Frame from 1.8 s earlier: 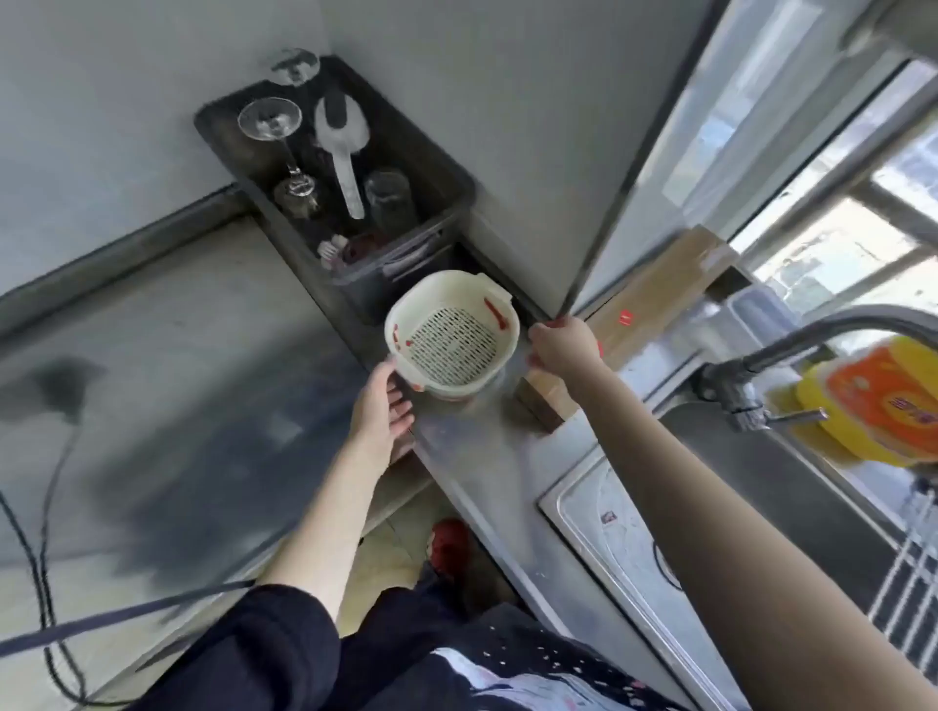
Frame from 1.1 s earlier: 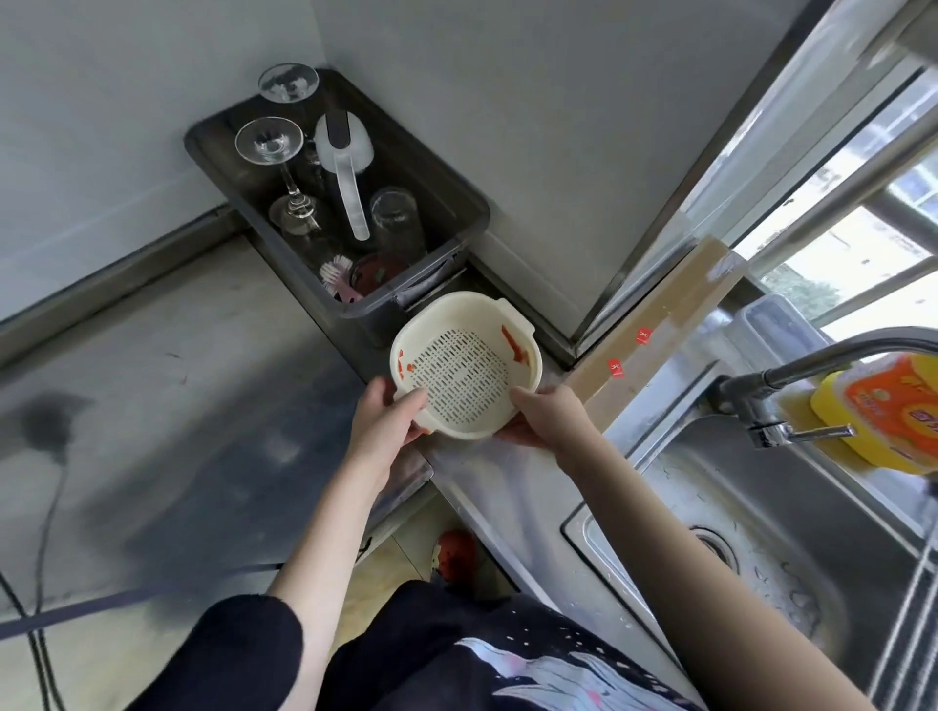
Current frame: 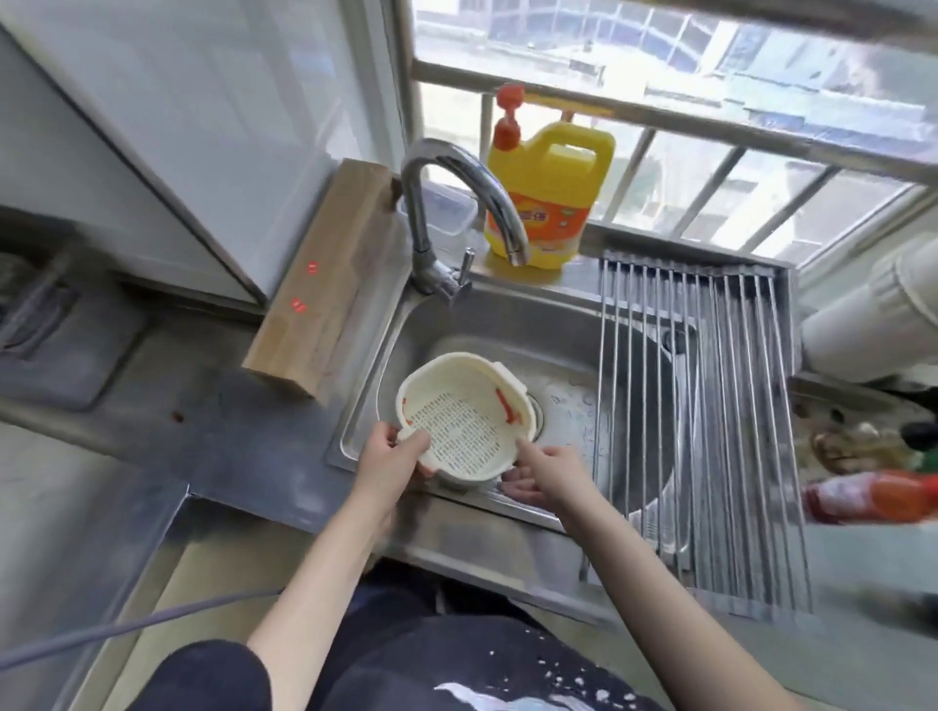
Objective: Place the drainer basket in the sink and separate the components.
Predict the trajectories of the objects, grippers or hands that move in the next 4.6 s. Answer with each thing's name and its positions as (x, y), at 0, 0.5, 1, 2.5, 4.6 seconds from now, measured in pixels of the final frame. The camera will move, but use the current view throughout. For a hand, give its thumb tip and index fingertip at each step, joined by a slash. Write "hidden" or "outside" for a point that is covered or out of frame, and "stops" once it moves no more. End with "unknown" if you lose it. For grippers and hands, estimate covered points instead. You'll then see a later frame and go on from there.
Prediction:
cream drainer basket: (465, 416) (454, 418) (442, 404) (545, 396) (586, 399)
mint green drainer basket: hidden hidden hidden (475, 385) (483, 407)
transparent plastic basin: hidden hidden (441, 453) (471, 386) (467, 403)
left hand: (424, 437)/(418, 436) (419, 427)/(414, 426) (437, 429)/(422, 440) (411, 429)/(405, 438) (439, 375)/(453, 378)
right hand: (515, 438)/(512, 464) (463, 469)/(464, 464) (464, 425)/(459, 425) (547, 392)/(549, 396) (473, 360)/(469, 360)

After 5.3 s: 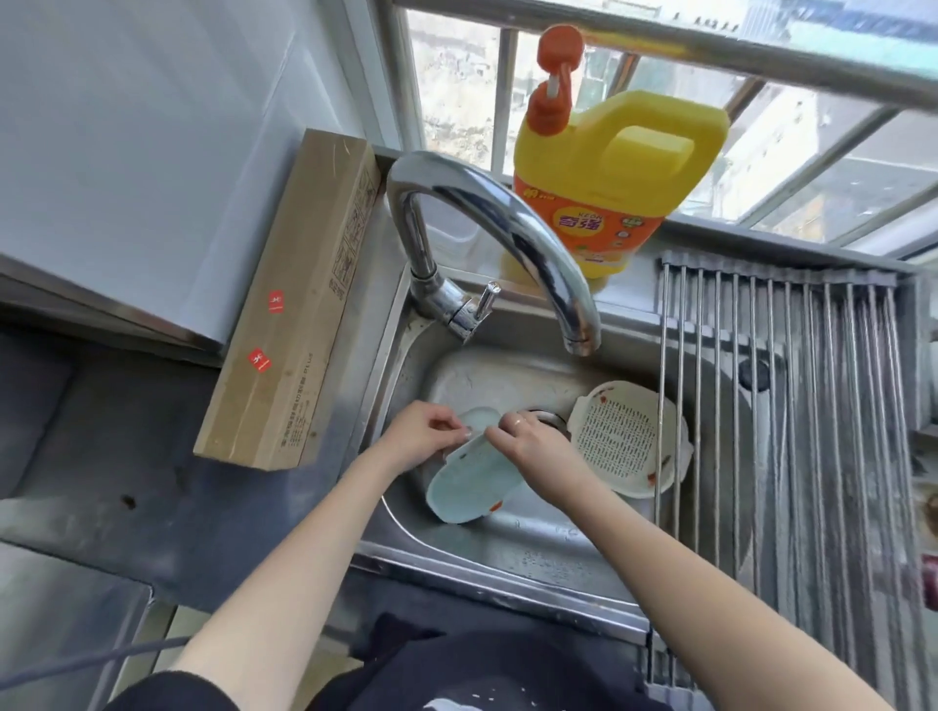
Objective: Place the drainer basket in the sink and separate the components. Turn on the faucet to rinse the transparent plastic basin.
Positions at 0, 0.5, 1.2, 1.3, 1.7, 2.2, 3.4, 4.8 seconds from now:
mint green drainer basket: (476, 472) (482, 482) (565, 502) (573, 506) (553, 493) (583, 509) (678, 461) (678, 461)
transparent plastic basin: (466, 444) (450, 458) (460, 446) (464, 446) (476, 439) (480, 446) (490, 456) (635, 254)
left hand: (466, 438)/(464, 438) (446, 429)/(447, 429) (438, 416)/(439, 416) (443, 414)/(443, 414) (457, 410)/(458, 412) (469, 418)/(471, 420) (462, 424)/(460, 424) (523, 247)/(513, 258)
right hand: (525, 462)/(500, 437) (516, 438)/(503, 441) (553, 526)/(561, 518) (562, 531)/(553, 511) (595, 548)/(593, 549) (623, 542)/(626, 530) (600, 503)/(633, 498) outside/(472, 83)

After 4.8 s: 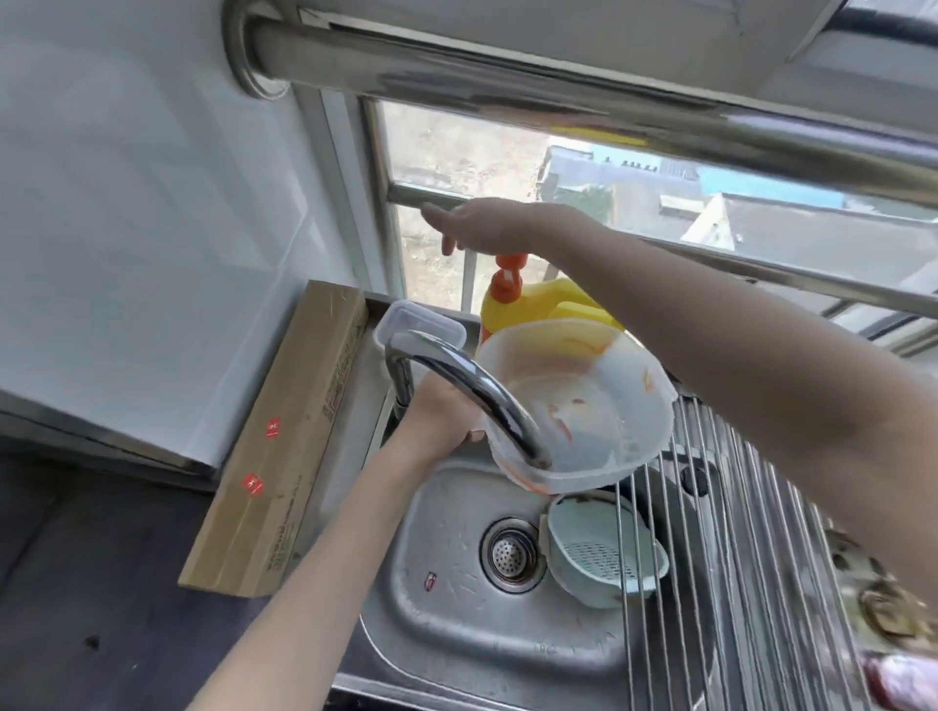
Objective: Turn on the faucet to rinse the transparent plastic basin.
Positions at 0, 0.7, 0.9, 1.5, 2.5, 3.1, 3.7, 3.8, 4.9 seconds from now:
transparent plastic basin: (575, 405) (565, 418) (551, 498) (496, 545) (550, 552) (552, 526) (557, 508) (556, 506) (547, 555)
left hand: (491, 391)/(484, 404) (493, 395)/(480, 413) (475, 465)/(476, 456) (426, 516)/(413, 518) (486, 535)/(486, 521) (486, 506)/(472, 504) (496, 507)/(500, 527) (493, 508)/(500, 526) (483, 549)/(486, 567)
right hand: (423, 211)/(449, 263) (439, 161)/(448, 202) (524, 250)/(509, 275) (459, 411)/(452, 428) (552, 507)/(517, 503) (509, 589)/(512, 580) (573, 579)/(560, 543) (569, 609)/(574, 554) (529, 569)/(512, 525)

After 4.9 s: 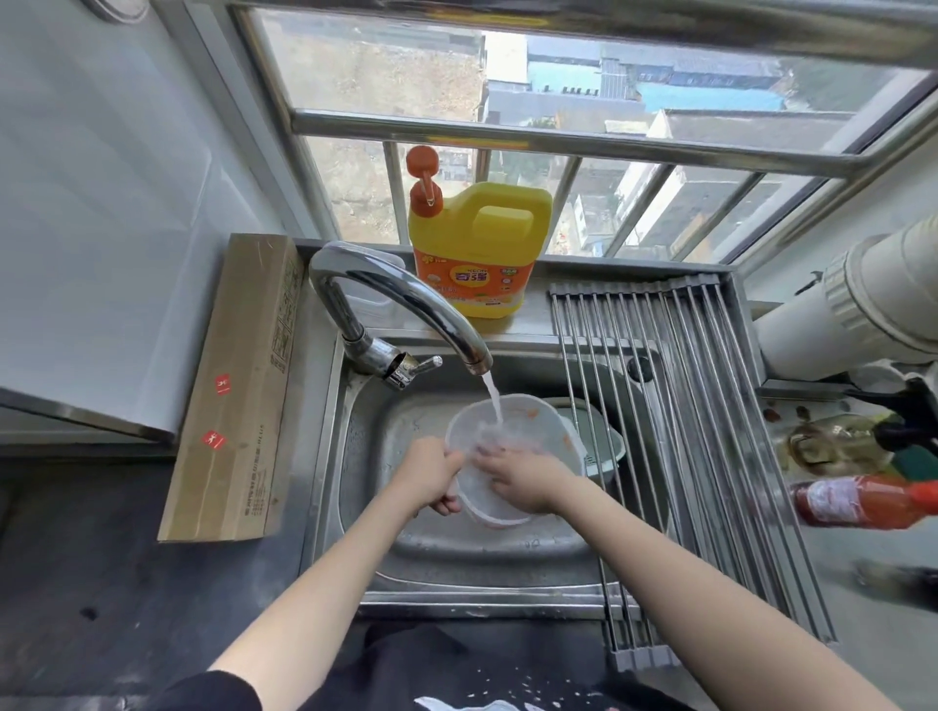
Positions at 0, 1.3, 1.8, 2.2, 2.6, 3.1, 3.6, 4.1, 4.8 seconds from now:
transparent plastic basin: (513, 456) (503, 423) (497, 412) (501, 407) (513, 405) (532, 390) (500, 408) (512, 401) (512, 416)
left hand: (452, 461)/(456, 473) (451, 474)/(453, 463) (439, 422)/(441, 440) (440, 420)/(443, 440) (453, 425)/(462, 442) (472, 409)/(481, 432) (474, 457)/(488, 461) (480, 452)/(500, 453) (470, 455)/(481, 471)
right hand: (499, 473)/(479, 439) (453, 450)/(450, 453) (470, 469)/(485, 484) (469, 481)/(449, 431) (478, 473)/(465, 438) (520, 452)/(529, 422) (536, 492)/(535, 496) (511, 514)/(506, 480) (508, 476)/(500, 458)

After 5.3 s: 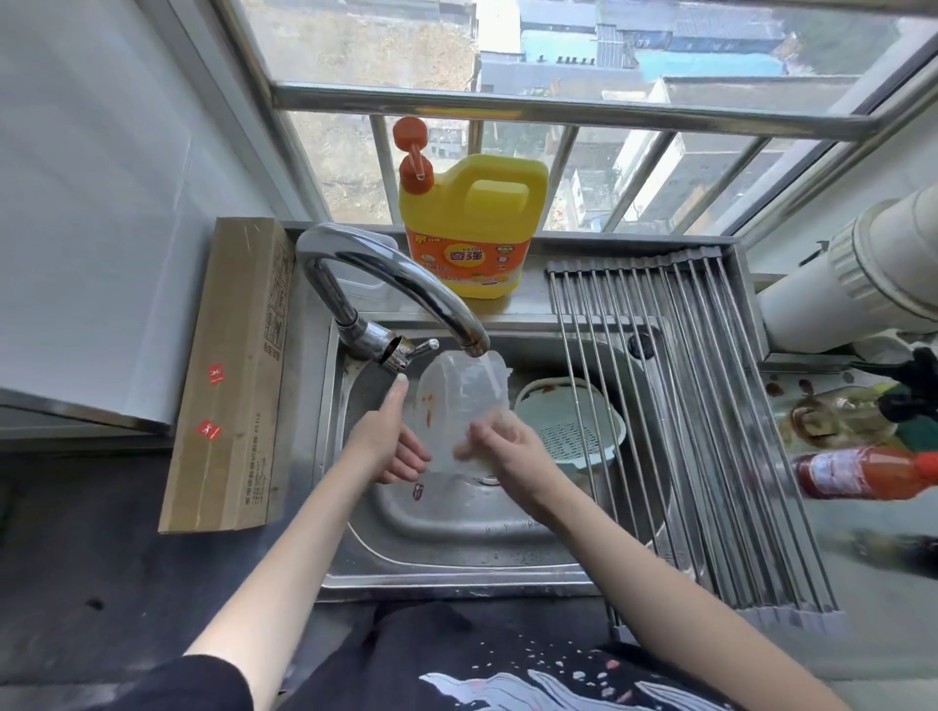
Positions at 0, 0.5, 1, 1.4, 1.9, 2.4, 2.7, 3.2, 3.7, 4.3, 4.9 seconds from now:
transparent plastic basin: (463, 412) (472, 417) (505, 394) (498, 396) (517, 412) (527, 406) (497, 387) (492, 380) (500, 376) (505, 370) (505, 368)
left hand: (403, 374)/(427, 460) (451, 439)/(436, 480) (469, 437)/(482, 435) (446, 431)/(460, 441) (462, 453)/(475, 464) (502, 465)/(524, 470) (511, 481)/(533, 474) (452, 395)/(456, 410) (461, 411)/(468, 420) (478, 427)/(492, 431) (462, 419)/(472, 424)
right hand: (468, 426)/(472, 434) (477, 473)/(463, 470) (491, 458)/(469, 416) (476, 443)/(498, 441) (486, 448)/(473, 442) (475, 446)/(494, 395) (481, 438)/(465, 419) (517, 449)/(516, 455) (526, 433)/(516, 392) (520, 426)/(529, 392) (493, 441)/(489, 423)

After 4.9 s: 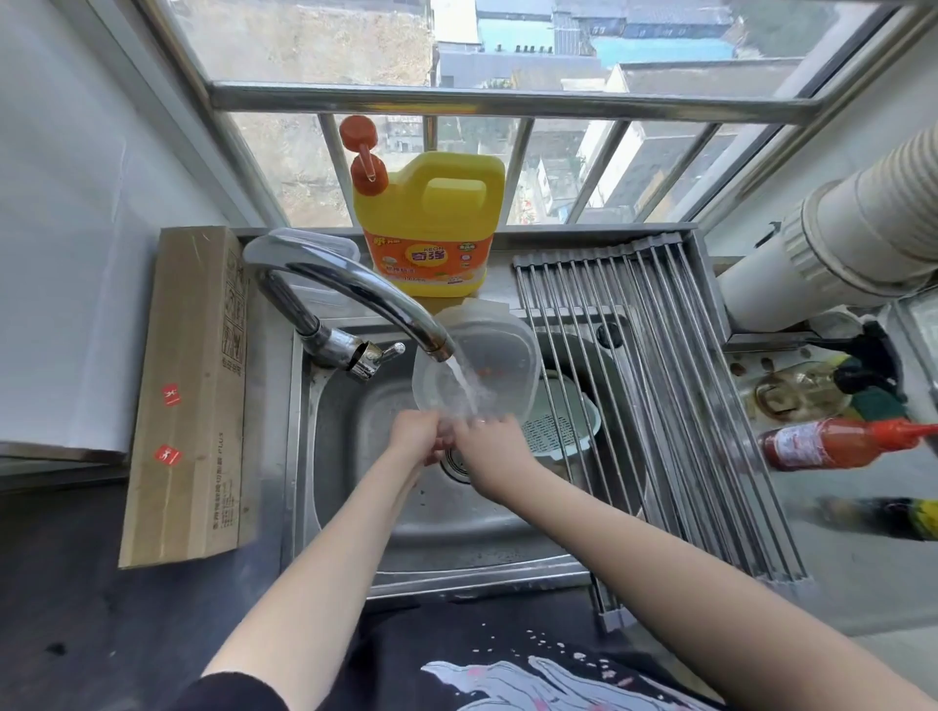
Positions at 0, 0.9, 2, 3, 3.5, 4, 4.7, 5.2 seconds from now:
transparent plastic basin: (476, 367) (441, 402) (437, 437) (461, 406) (434, 416) (454, 403) (480, 386) (475, 403)
left hand: (437, 421)/(447, 425) (424, 445)/(441, 454) (371, 434)/(377, 437) (408, 429)/(411, 435) (369, 398)/(368, 402) (397, 413)/(401, 430) (414, 376)/(409, 412) (414, 373)/(422, 378)
right hand: (469, 442)/(464, 424) (451, 461)/(431, 448) (495, 486)/(485, 461) (386, 394)/(369, 417) (472, 430)/(468, 397) (486, 468)/(474, 469) (506, 450)/(483, 451) (484, 482)/(475, 465)

